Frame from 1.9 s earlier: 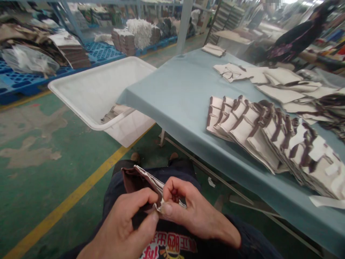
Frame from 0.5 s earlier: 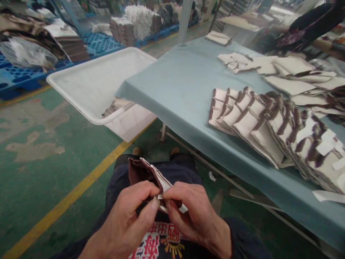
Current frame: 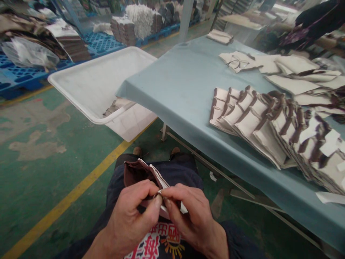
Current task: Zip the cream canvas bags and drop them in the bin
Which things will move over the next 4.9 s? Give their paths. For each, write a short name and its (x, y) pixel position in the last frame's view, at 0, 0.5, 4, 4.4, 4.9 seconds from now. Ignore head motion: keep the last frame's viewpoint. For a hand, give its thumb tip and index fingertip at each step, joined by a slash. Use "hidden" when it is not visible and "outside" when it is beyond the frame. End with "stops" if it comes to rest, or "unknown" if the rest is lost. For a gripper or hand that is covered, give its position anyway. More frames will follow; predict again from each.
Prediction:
cream canvas bag with brown lining: (147, 180) (145, 180) (150, 163) (143, 181) (131, 176)
white label strip: (309, 130) (309, 130) (185, 151) (165, 181) (146, 191)
left hand: (156, 194)/(159, 212) (156, 192)/(155, 207) (162, 161)/(158, 173) (160, 173)/(151, 187) (152, 174)/(144, 189)
right hand: (168, 200)/(159, 200) (158, 197)/(159, 196) (184, 156)/(180, 152) (175, 187)/(162, 178) (145, 189)/(139, 180)

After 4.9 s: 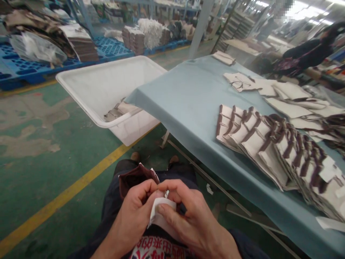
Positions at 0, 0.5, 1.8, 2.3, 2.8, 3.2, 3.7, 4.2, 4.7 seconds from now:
cream canvas bag with brown lining: (144, 191) (152, 198) (158, 209) (158, 208) (157, 204) (156, 200) (159, 199) stops
white label strip: (161, 209) (163, 210) (178, 228) (176, 226) (178, 222) (180, 218) (181, 218) (178, 232) (180, 243)
left hand: (168, 191)/(157, 205) (169, 187)/(160, 206) (157, 187)/(166, 213) (157, 188)/(165, 214) (153, 186)/(164, 210) (165, 204)/(164, 212) (167, 207)/(168, 217) (166, 211)/(168, 224) (168, 211)/(174, 226)
right hand: (159, 206)/(153, 195) (169, 210)/(164, 218) (172, 205)/(172, 215) (170, 205)/(171, 214) (171, 205)/(172, 212) (170, 204)/(172, 212) (171, 205)/(173, 213) (169, 206)/(176, 213) (173, 206)/(170, 205)

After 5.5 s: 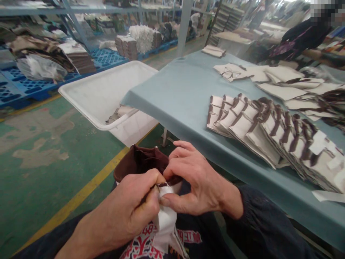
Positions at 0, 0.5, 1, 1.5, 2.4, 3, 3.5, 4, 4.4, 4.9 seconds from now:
cream canvas bag with brown lining: (151, 180) (153, 181) (154, 180) (151, 181) (149, 194) (149, 192) (151, 193) (162, 193) (164, 185) (163, 198)
white label strip: (166, 217) (161, 215) (158, 210) (154, 212) (148, 221) (149, 222) (165, 233) (130, 202) (124, 200) hidden
left hand: (154, 186)/(159, 202) (147, 181)/(159, 182) (150, 184)/(161, 185) (145, 185)/(155, 178) (146, 191)/(146, 205) (143, 195)/(134, 206) (150, 212)/(133, 223) (136, 164)/(119, 180) (143, 177)/(127, 168) (168, 171)/(177, 179)
right hand: (155, 199)/(166, 186) (160, 182)/(163, 184) (163, 189)/(168, 189) (164, 184)/(164, 185) (152, 188)/(156, 201) (154, 188)/(152, 196) (159, 202)/(169, 185) (173, 172)/(194, 172) (175, 173)/(200, 167) (164, 194)/(192, 179)

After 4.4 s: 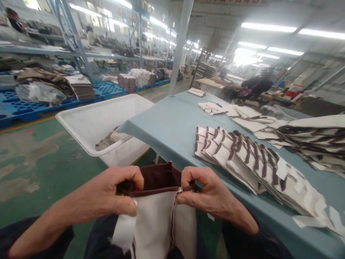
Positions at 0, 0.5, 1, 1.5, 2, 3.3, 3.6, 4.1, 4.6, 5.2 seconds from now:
cream canvas bag with brown lining: (161, 212) (161, 225) (162, 227) (154, 229) (147, 235) (141, 237) (141, 238) (140, 241) (141, 237) (154, 230)
left hand: (143, 205)/(128, 197) (164, 199)/(172, 206) (160, 196)/(165, 208) (154, 199)/(156, 210) (148, 205)/(151, 216) (144, 212)/(140, 220) (139, 209)/(141, 218) (145, 196)/(139, 210) (142, 196)/(133, 207) (142, 198)/(147, 206)
right hand: (171, 200)/(191, 195) (162, 219)/(184, 206) (163, 208)/(182, 202) (158, 210)/(170, 203) (156, 209)/(162, 209) (155, 210)/(155, 214) (151, 207)/(153, 213) (144, 208)/(154, 207) (142, 205)/(148, 207) (156, 203)/(160, 207)

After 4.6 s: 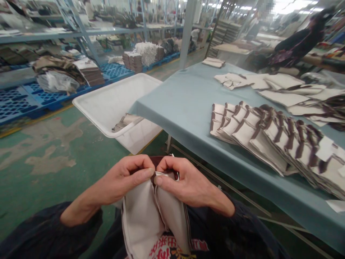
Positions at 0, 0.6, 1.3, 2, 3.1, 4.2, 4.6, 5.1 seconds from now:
cream canvas bag with brown lining: (155, 207) (167, 203) (168, 205) (168, 207) (167, 196) (164, 208) stops
left hand: (154, 172)/(146, 181) (153, 173)/(159, 181) (154, 175)/(161, 186) (159, 179)/(166, 183) (159, 186)/(159, 197) (176, 193)/(157, 199) (169, 198)/(155, 201) (166, 194)/(152, 201)
right hand: (154, 179)/(160, 182) (169, 179)/(173, 182) (169, 185)/(173, 186) (174, 185)/(173, 192) (177, 181)/(178, 201) (165, 195)/(177, 190) (168, 192)/(179, 194) (173, 185)/(181, 193)

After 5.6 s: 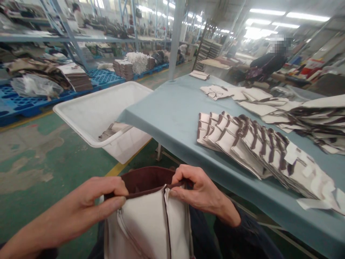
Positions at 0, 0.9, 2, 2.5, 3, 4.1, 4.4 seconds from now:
cream canvas bag with brown lining: (148, 219) (142, 221) (143, 223) (141, 222) (141, 221) (141, 223) (145, 221)
left hand: (121, 197)/(119, 209) (144, 200)/(139, 207) (133, 201)/(131, 213) (136, 194)/(132, 208) (137, 193)/(134, 208) (134, 200)/(134, 210) (135, 196)/(136, 204)
right hand: (166, 192)/(174, 191) (142, 201)/(153, 199) (143, 199)/(143, 204) (142, 193)/(140, 197) (142, 193)/(141, 198) (147, 195)/(146, 201) (148, 191)/(149, 197)

